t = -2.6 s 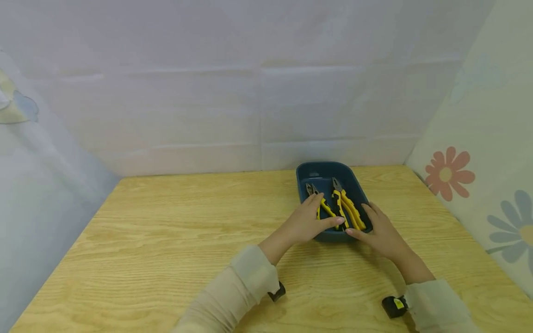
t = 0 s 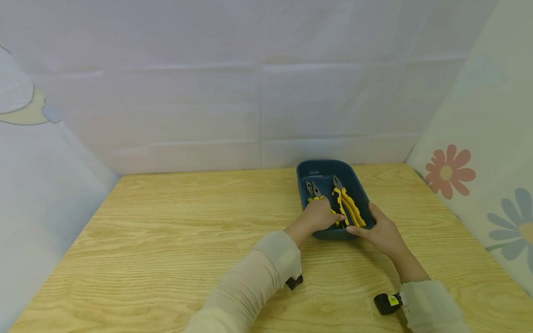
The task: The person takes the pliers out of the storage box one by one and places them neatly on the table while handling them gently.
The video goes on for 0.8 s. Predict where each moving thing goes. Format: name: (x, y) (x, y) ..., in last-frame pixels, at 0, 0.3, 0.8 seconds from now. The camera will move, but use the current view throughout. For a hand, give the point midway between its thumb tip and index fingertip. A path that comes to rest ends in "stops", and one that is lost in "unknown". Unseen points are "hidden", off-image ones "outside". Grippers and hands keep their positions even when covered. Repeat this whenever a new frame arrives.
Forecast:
left hand: (342, 209) (343, 212) (339, 220)

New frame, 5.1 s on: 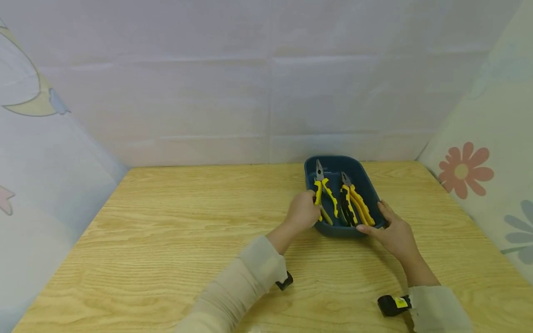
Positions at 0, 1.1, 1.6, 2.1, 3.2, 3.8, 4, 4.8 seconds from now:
yellow and black needle-nose pliers: (322, 188) (295, 188) (289, 195) (289, 200) (294, 205) stops
left hand: (326, 205) (302, 201) (292, 206) (290, 213) (292, 220) stops

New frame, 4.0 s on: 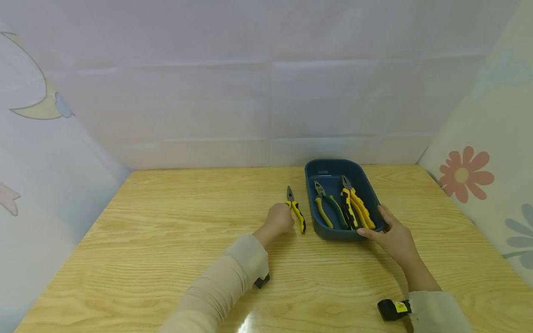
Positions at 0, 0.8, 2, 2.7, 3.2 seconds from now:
left hand: (294, 223) (293, 223) (302, 215) (314, 194) (330, 197)

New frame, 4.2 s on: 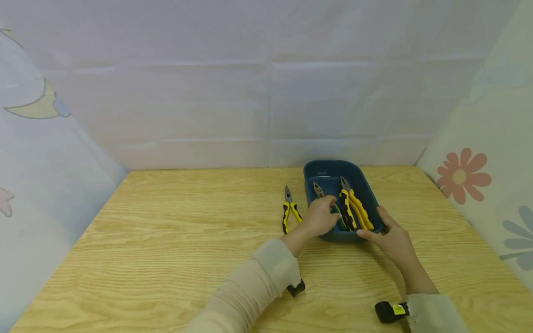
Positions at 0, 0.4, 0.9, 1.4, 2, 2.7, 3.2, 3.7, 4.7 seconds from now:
left hand: (347, 208) (349, 208) (351, 208) (356, 208) (358, 208) (359, 213) (348, 203) (362, 210) (362, 215)

